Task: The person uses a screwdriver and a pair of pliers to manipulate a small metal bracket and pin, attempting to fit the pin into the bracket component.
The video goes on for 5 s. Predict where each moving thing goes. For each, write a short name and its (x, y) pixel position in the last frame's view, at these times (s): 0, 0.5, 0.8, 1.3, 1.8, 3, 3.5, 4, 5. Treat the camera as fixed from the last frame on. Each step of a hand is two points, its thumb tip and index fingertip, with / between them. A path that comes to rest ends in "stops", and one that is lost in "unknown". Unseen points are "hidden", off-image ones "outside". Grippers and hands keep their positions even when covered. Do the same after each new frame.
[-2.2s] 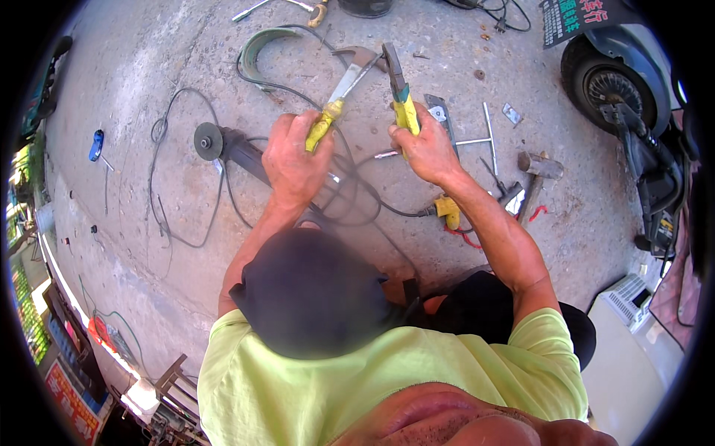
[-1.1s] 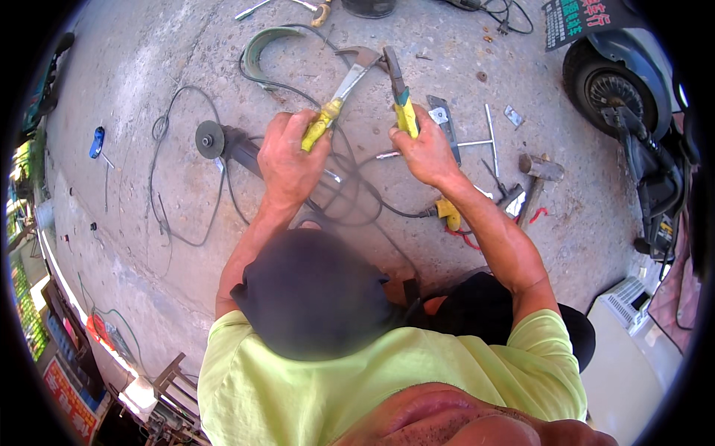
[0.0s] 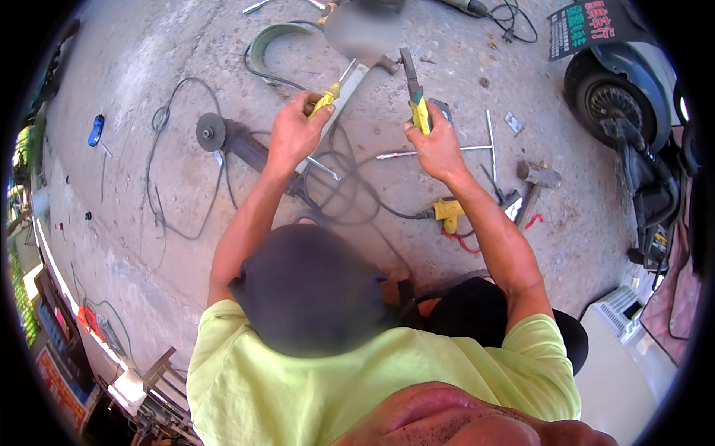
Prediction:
yellow-handled screwdriver: (333, 91) (340, 72) outside outside outside (390, 48) (391, 52) (413, 58) (338, 68)
yellow and green pliers: (417, 96) (429, 99) (434, 99) (435, 98) (440, 98) (438, 78) (436, 80) (436, 82) (433, 91)
small metal pin piece: (399, 60) (423, 59) (427, 60) (430, 58) (433, 57) (429, 36) (423, 40) (426, 42) (427, 50)
left hand: (330, 108)/(321, 101) (335, 91)/(330, 79) outside outside outside (325, 84)/(328, 55) (324, 86)/(330, 60) (343, 91)/(365, 68) (320, 83)/(317, 72)
right hand: (407, 126)/(416, 106) (414, 120)/(414, 109) (417, 121)/(416, 111) (420, 121)/(419, 110) (422, 119)/(421, 109) (422, 108)/(430, 92) (423, 109)/(436, 89) (424, 110)/(439, 90) (417, 116)/(416, 101)

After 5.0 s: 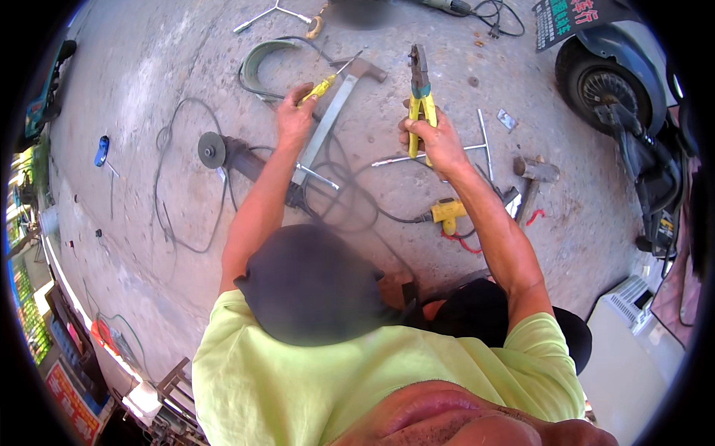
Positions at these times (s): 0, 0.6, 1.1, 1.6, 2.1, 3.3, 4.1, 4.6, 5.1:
yellow and green pliers: (421, 96) (407, 104) (400, 104) (383, 114) (380, 117) (369, 132) (368, 143) (368, 166) (366, 135)
silver offset ring wrench: (318, 176) (318, 176) (310, 191) (328, 119) (324, 119) (336, 124) (318, 123) (292, 133) (314, 119)
small metal pin piece: (412, 56) (395, 66) (384, 65) (364, 76) (361, 79) hidden hidden hidden hidden
left hand: (314, 96)/(311, 85) (309, 168)/(310, 154) (299, 198)/(297, 192) (321, 137)/(329, 135) (316, 127)/(329, 129) (334, 132)/(341, 134) (314, 133)/(318, 138) (286, 127)/(284, 118) (311, 112)/(312, 107)
right hand: (407, 121)/(406, 107) (402, 132)/(391, 120) (394, 136)/(382, 119) (385, 150)/(366, 134) (381, 156)/(362, 138) (373, 173)/(359, 153) (369, 190)/(352, 167) (376, 208)/(358, 183) (366, 172)/(367, 148)

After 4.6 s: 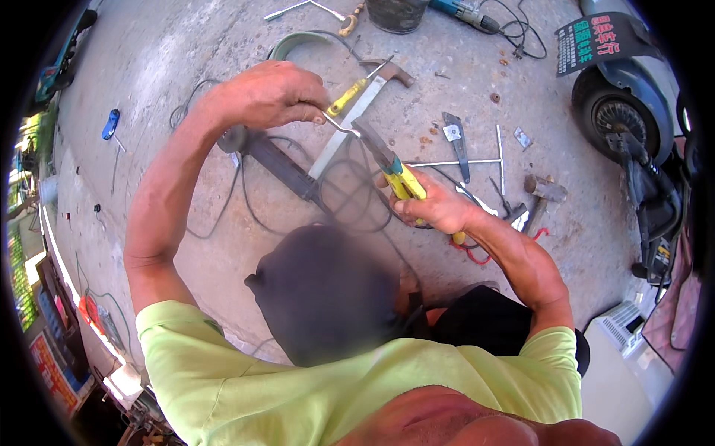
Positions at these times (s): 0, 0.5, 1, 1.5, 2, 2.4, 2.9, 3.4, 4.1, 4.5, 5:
yellow and green pliers: (392, 167) (391, 137) (409, 113) (410, 102) (413, 115) (402, 147) (403, 144) (401, 156) (412, 125) stops
silver offset ring wrench: (333, 122) (354, 111) (374, 102) (386, 102) (375, 103) (356, 75) (344, 94) (346, 120) (387, 132) (391, 136) (393, 135)
left hand: (319, 116)/(317, 108) (347, 105)/(348, 100) (362, 103)/(375, 98) (386, 132)/(377, 104) (378, 119)/(386, 99) (331, 51)/(337, 36) (341, 101)/(330, 82) (339, 125)/(324, 112) (403, 140)/(413, 148) (409, 154)/(411, 148) (413, 160)/(411, 156)
right hand: (396, 209)/(380, 183) (388, 173)/(390, 150) (402, 145)/(413, 120) (403, 138)/(405, 115) (406, 161)/(397, 136) (399, 190)/(387, 165) (406, 191)/(388, 167) (407, 209)/(382, 177) (415, 158)/(420, 125) (416, 149)/(426, 114) (399, 160)/(400, 129)

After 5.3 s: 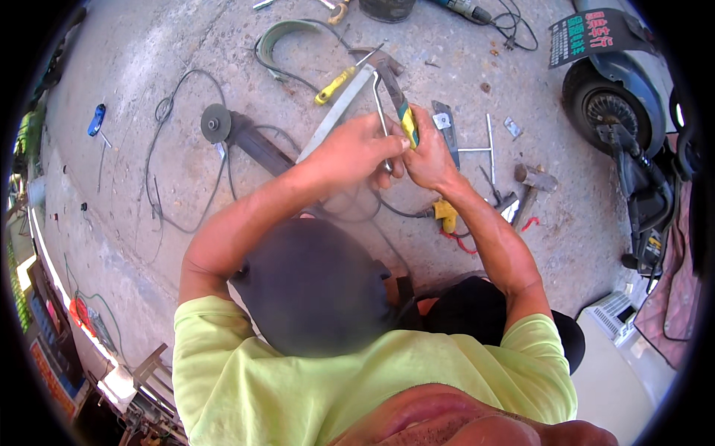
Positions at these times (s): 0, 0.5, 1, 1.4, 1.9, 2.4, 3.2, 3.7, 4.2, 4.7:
yellow and green pliers: (402, 109) (398, 125) (404, 105) (421, 95) (446, 90) (442, 92) (379, 115) (392, 111) (392, 116) (389, 123)
silver offset ring wrench: (382, 119) (340, 81) (380, 114) (383, 116) (399, 120) (370, 115) (352, 137) (365, 130) (345, 94) (340, 90)
small metal pin piece: hidden hidden hidden (405, 56) (433, 62) (433, 50) (356, 71) (377, 69) (373, 75) hidden
left hand: (405, 141)/(401, 143) (331, 60)/(339, 60) (383, 124)/(393, 133) (358, 122)/(362, 126) (376, 124)/(379, 115) (361, 116)/(362, 110) (330, 93)/(344, 106) (363, 119)/(371, 120) (337, 92)/(344, 98) (337, 89)/(336, 88)
right hand: (395, 139)/(407, 108) (402, 154)/(401, 125) (399, 143)/(394, 116) (411, 137)/(404, 109) (432, 127)/(423, 103) (430, 131)/(418, 105) (378, 162)/(358, 130) (386, 158)/(371, 128) (396, 163)/(373, 134) (396, 169)/(371, 147)

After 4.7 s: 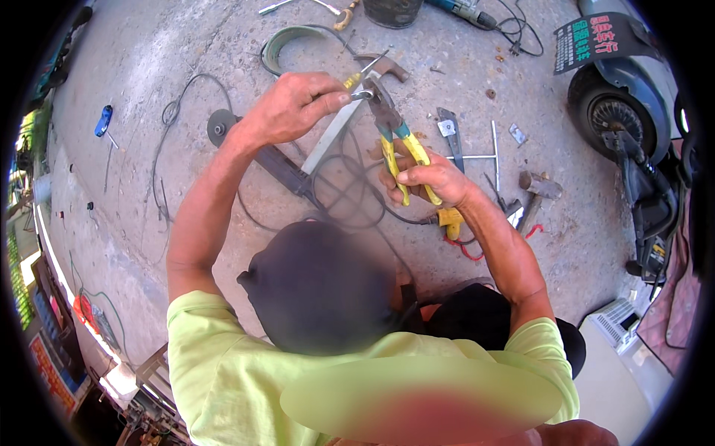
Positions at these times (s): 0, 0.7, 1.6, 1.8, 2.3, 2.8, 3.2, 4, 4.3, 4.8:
yellow and green pliers: (393, 132) (395, 124) (405, 124) (396, 142) (409, 111) (414, 119) (397, 135) (408, 126) (396, 143) (394, 129)
silver offset ring wrench: (345, 98) (366, 100) (348, 99) (333, 88) (381, 110) (371, 77) (344, 81) (364, 96) (341, 85) (368, 126)
left hand: (342, 97)/(341, 96) (363, 98)/(369, 105) (329, 98)/(336, 92) (306, 51)/(320, 59) (376, 125)/(389, 135) (361, 69)/(372, 68) (322, 45)/(334, 63) (355, 97)/(363, 90) (314, 43)/(329, 58) (367, 139)/(380, 145)
right hand: (400, 177)/(375, 154) (389, 161)/(379, 137) (410, 156)/(412, 125) (401, 171)/(389, 145) (404, 148)/(395, 126) (413, 152)/(410, 131) (398, 169)/(385, 145) (411, 156)/(405, 135) (398, 174)/(388, 153) (391, 165)/(380, 144)

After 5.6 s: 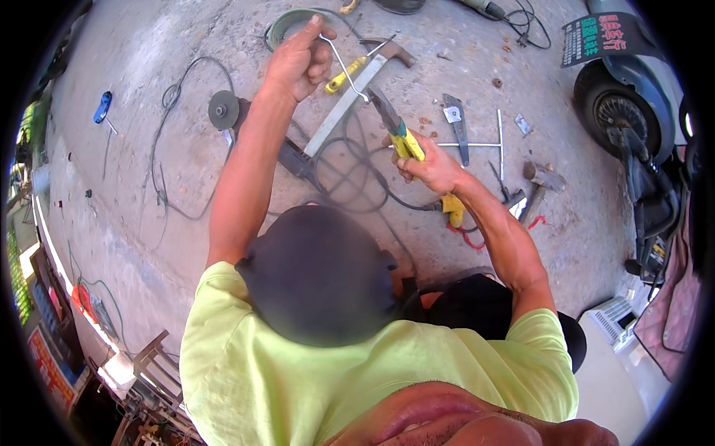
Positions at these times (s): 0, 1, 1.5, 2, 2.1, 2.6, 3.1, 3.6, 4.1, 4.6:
yellow and green pliers: (399, 132) (397, 127) (403, 108) (401, 130) (400, 127) (395, 120) (395, 119) (395, 119) (395, 129) (398, 117)
silver offset ring wrench: (343, 67) (345, 82) (375, 108) (352, 73) (342, 80) (355, 130) (377, 145) (349, 104) (340, 104) (342, 91)
left hand: (316, 17)/(331, 35) (347, 67)/(339, 61) (371, 119)/(385, 135) (338, 55)/(345, 54) (324, 63)/(333, 67) (355, 131)/(354, 122) (367, 151)/(367, 139) (353, 119)/(350, 112) (306, 66)/(318, 77) (326, 107)/(330, 101)
right hand: (400, 164)/(386, 143) (399, 158)/(392, 140) (398, 146)/(389, 125) (402, 162)/(394, 143) (400, 162)/(388, 146) (394, 157)/(381, 141) (392, 157)/(380, 140) (396, 156)/(386, 136) (395, 166)/(378, 146) (397, 153)/(385, 130)

